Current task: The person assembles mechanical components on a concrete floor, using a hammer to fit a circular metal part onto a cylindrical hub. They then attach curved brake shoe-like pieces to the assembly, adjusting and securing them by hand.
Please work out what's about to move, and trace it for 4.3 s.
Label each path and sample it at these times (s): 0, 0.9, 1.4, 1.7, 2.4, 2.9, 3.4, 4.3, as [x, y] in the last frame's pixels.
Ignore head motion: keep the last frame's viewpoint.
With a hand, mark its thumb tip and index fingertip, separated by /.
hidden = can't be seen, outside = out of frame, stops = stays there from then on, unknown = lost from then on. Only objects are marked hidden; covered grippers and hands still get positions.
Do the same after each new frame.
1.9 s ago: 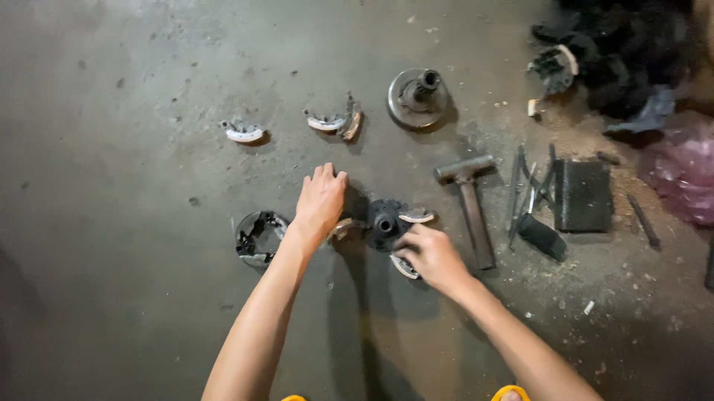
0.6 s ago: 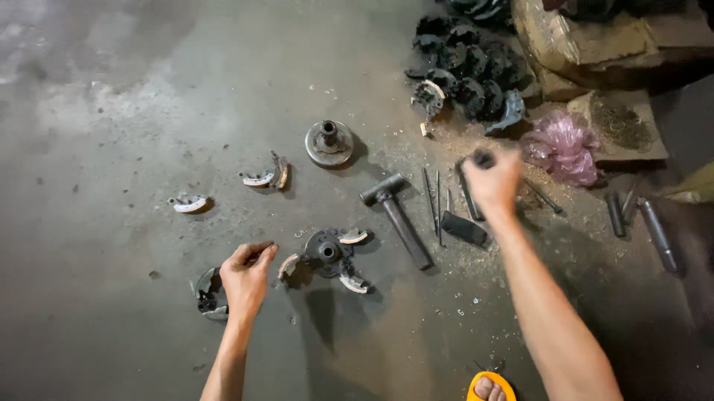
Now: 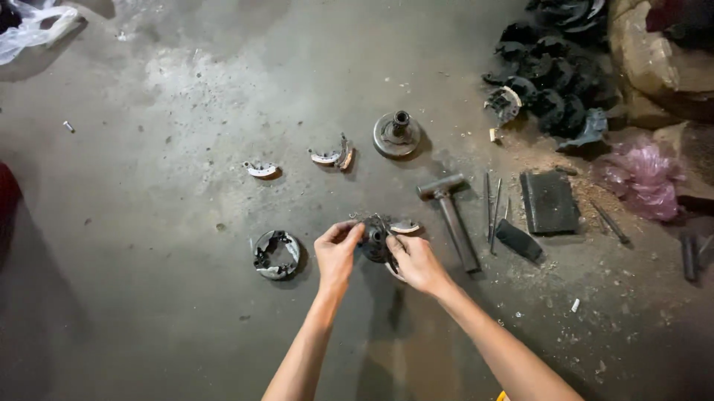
metal pliers: [388, 237] [385, 242] [400, 239] [401, 242] [396, 242] [407, 239] [401, 256] [398, 250]
left hand: [363, 227]/[357, 223] [371, 235]/[369, 236] [365, 240]/[369, 235] [376, 245]/[374, 243] [381, 252]/[381, 250] [384, 279]/[382, 293] [381, 264]/[381, 272] [375, 267]/[378, 272]
right hand: [390, 240]/[392, 261] [389, 247]/[395, 273] [406, 243]/[400, 261] [381, 252]/[390, 263] [385, 252]/[391, 258] [403, 258]/[401, 262] [379, 264]/[393, 278] [395, 259]/[400, 279]

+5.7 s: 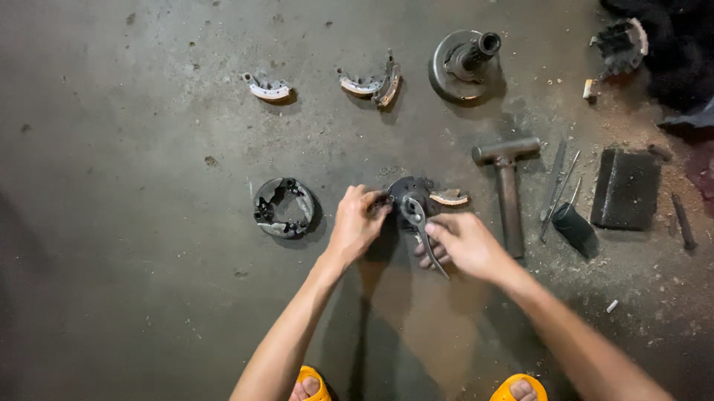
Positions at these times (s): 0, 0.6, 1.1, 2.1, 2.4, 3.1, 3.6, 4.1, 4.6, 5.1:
metal pliers: [423, 231] [418, 222] [417, 219] [422, 174] [401, 201] [471, 169] [424, 198] [427, 200] [434, 200] [474, 201]
left hand: [389, 210]/[383, 199] [388, 216]/[390, 201] [388, 215]/[388, 203] [388, 216]/[371, 213] [388, 213]/[370, 212] [367, 168]/[375, 156] [389, 172]/[385, 164] [410, 190]/[411, 189] [420, 192]/[421, 196] [451, 268]/[448, 291]
right hand: [432, 225]/[425, 224] [422, 209]/[419, 224] [419, 207]/[423, 225] [425, 174]/[422, 192] [403, 203]/[407, 213] [451, 182]/[446, 200] [421, 204]/[418, 229] [424, 209]/[432, 237] [433, 205]/[434, 237] [471, 192]/[456, 227]

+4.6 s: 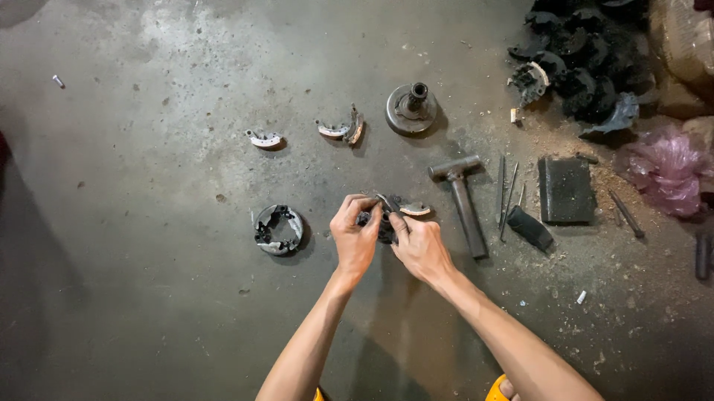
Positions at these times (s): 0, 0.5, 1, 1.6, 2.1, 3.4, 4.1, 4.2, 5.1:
dark round hub plate with three pivoting clutch shoes: [384, 221] [384, 221] [387, 220] [385, 224] [382, 237] [390, 238] stops
metal pliers: [395, 213] [427, 210] [447, 197] [445, 196] [434, 209] [415, 231] [410, 222] [409, 222] [419, 222]
left hand: [379, 204]/[379, 206] [395, 247]/[395, 266] [375, 217]/[375, 218] [384, 194]/[379, 192] [373, 212]/[368, 215] [389, 220]/[391, 208] stops
right hand: [393, 216]/[400, 244] [422, 202]/[418, 235] [437, 204]/[435, 224] [431, 193]/[427, 208] [421, 212]/[425, 230] [414, 216]/[414, 232] [408, 213]/[414, 227] [409, 213]/[415, 228] [411, 214]/[423, 219]

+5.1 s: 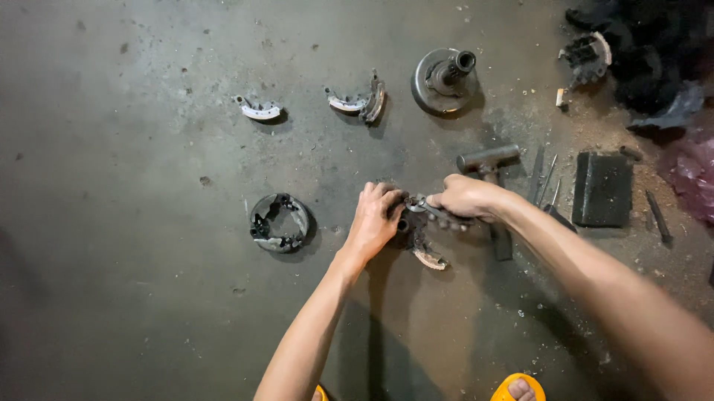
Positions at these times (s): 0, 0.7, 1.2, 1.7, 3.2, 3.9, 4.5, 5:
dark round hub plate with three pivoting clutch shoes: [403, 225] [401, 220] [395, 218] [395, 218] [404, 218] [419, 233] [412, 232] [414, 236]
metal pliers: [437, 212] [436, 175] [447, 179] [415, 199] [482, 203] [479, 184] [469, 216] [446, 236]
left hand: [404, 208]/[406, 197] [387, 197]/[380, 187] [374, 170]/[374, 166] [381, 174]/[377, 167] [387, 227]/[383, 225] [413, 216]/[405, 218] [417, 203]/[417, 200] [418, 220]/[420, 208]
right hand: [430, 203]/[440, 207] [434, 181]/[433, 191] [437, 189]/[439, 205] [419, 203]/[417, 229] [466, 224]/[482, 220] [467, 191]/[459, 208] [467, 218]/[456, 236] [453, 222]/[447, 234]

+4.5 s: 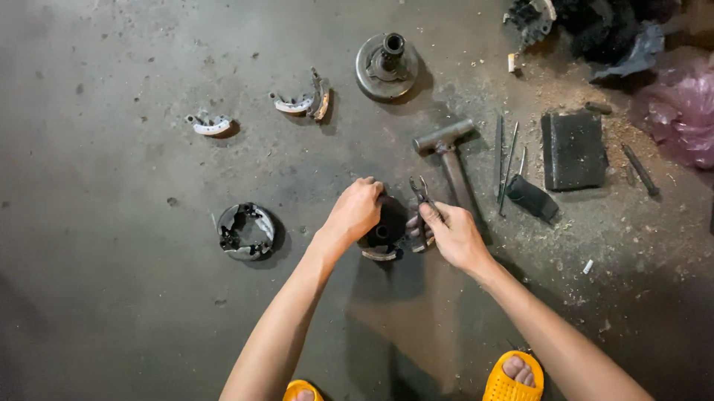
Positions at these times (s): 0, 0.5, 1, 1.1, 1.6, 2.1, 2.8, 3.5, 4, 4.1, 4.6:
dark round hub plate with three pivoting clutch shoes: [382, 228] [382, 232] [382, 233] [382, 233] [380, 233] [382, 234] [376, 218] [364, 194] [354, 199] stops
metal pliers: [424, 205] [409, 228] [408, 223] [409, 222] [408, 220] [414, 215] [417, 176] [417, 192] [416, 186] [415, 184] [418, 192]
ring of linked curved clutch shoes: [245, 232] [245, 232] [245, 232] [245, 232] [245, 232] [245, 232] [245, 232] [245, 232] [245, 232] [245, 232] [263, 240]
left hand: [378, 199]/[379, 196] [382, 216]/[382, 203] [382, 216]/[384, 205] [381, 215]/[382, 206] [383, 216]/[381, 207] [383, 216]/[379, 209] [374, 253]/[356, 197] [374, 222]/[363, 208] [354, 232]/[354, 226] [336, 242]/[338, 237] [252, 239]/[247, 235]
right hand: [421, 207]/[416, 227] [412, 214]/[412, 226] [404, 208]/[410, 224] [407, 207]/[411, 225] [405, 209]/[412, 223] [409, 207]/[419, 220] [414, 191]/[422, 193] [411, 223]/[410, 203] [417, 217]/[414, 199] [418, 219]/[415, 199] [343, 212]/[339, 206]

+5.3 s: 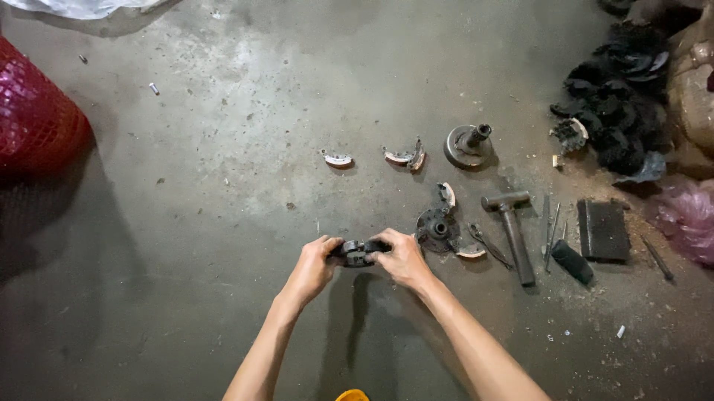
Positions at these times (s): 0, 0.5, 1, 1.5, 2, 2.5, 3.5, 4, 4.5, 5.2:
ring of linked curved clutch shoes: [356, 253] [369, 253] [362, 251] [363, 239] [361, 237] [363, 242] [359, 239] [360, 241] [365, 258] [319, 249]
thin metal pick rod: [552, 236] [552, 236] [552, 236] [552, 236] [552, 236] [552, 236] [484, 235] [440, 234] hidden hidden
left hand: [341, 263]/[346, 245] [354, 253]/[350, 234] [351, 255]/[348, 258] [357, 234]/[361, 229] [353, 238]/[349, 230] [361, 240]/[340, 240] [351, 242]/[349, 223] [358, 246]/[352, 225] [365, 292]/[363, 262] [375, 232]/[372, 233]
right hand: [368, 260]/[368, 244] [380, 252]/[378, 247] [378, 250]/[375, 226] [380, 238]/[379, 244] [369, 240]/[371, 234] [387, 226]/[394, 224] [551, 181]/[554, 170] [387, 244]/[384, 241] [366, 283]/[391, 277] [419, 218]/[414, 219]

